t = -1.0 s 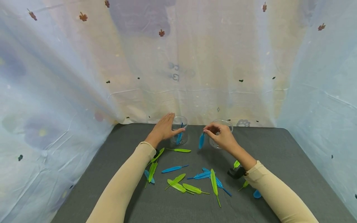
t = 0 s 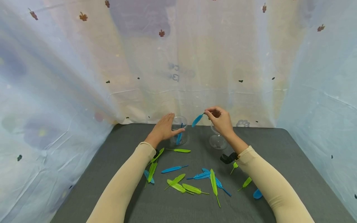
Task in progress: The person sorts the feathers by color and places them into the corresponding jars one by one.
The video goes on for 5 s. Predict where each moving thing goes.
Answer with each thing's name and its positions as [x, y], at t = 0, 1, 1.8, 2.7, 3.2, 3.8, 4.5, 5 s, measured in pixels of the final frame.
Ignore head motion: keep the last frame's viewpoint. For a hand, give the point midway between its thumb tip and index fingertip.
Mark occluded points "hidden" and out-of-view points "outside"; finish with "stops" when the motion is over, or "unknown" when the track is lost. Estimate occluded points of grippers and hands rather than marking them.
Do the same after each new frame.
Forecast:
blue feather: [197, 120] [185, 120] [182, 126] [180, 137] stops
right hand: [203, 112] [192, 111] [185, 119] [185, 120] [192, 121] [193, 138] [193, 167] [190, 178]

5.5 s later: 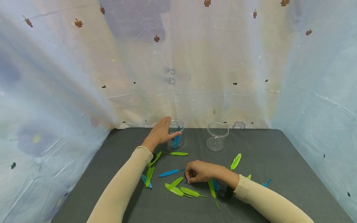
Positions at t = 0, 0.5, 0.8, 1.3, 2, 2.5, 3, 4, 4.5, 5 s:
blue feather: hidden hidden hidden [200, 169] [198, 159] [198, 148] [198, 144] [196, 130] [193, 124] [188, 121]
right hand: [186, 183] [185, 178] [183, 175] [184, 162] [192, 148] [194, 137] [194, 131] [197, 121] [197, 117] [193, 114]

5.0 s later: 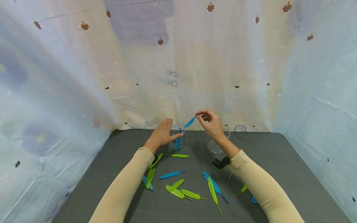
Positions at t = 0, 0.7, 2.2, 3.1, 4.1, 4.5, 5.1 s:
blue feather: [190, 123] [182, 127] [179, 137] [179, 140] hidden hidden hidden
right hand: [195, 116] [187, 119] [180, 125] [194, 126] [208, 159] [213, 179] [221, 201]

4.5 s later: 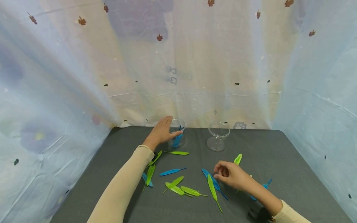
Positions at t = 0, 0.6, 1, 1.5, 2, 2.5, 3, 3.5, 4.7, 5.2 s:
blue feather: [215, 183] [214, 183] [209, 184] [206, 181] [202, 171] [202, 161] [203, 149] [208, 137] [202, 117] [194, 114]
right hand: [212, 177] [221, 199] [222, 198] [219, 189] [214, 172] [215, 158] [219, 149] [219, 136] [211, 115] [204, 113]

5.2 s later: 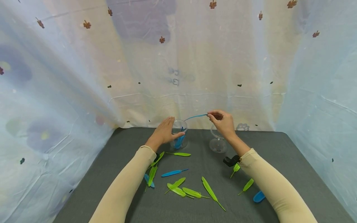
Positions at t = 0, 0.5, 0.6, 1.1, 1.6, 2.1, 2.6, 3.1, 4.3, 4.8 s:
blue feather: [196, 116] [187, 120] [185, 121] [180, 124] [178, 128] [178, 133] [177, 141] hidden hidden hidden
right hand: [206, 115] [196, 117] [194, 117] [189, 120] [186, 123] [183, 126] [188, 122] [200, 122] [237, 147] [253, 160]

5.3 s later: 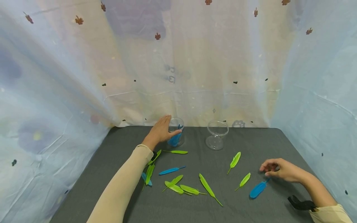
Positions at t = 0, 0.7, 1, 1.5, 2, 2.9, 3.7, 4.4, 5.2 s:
blue feather: [259, 189] [259, 189] [259, 189] [254, 179] [246, 160] [227, 141] [212, 126] [196, 117] [180, 119]
right hand: [262, 174] [265, 182] [265, 182] [265, 179] [259, 163] [242, 142] [226, 126] [208, 116] [190, 116]

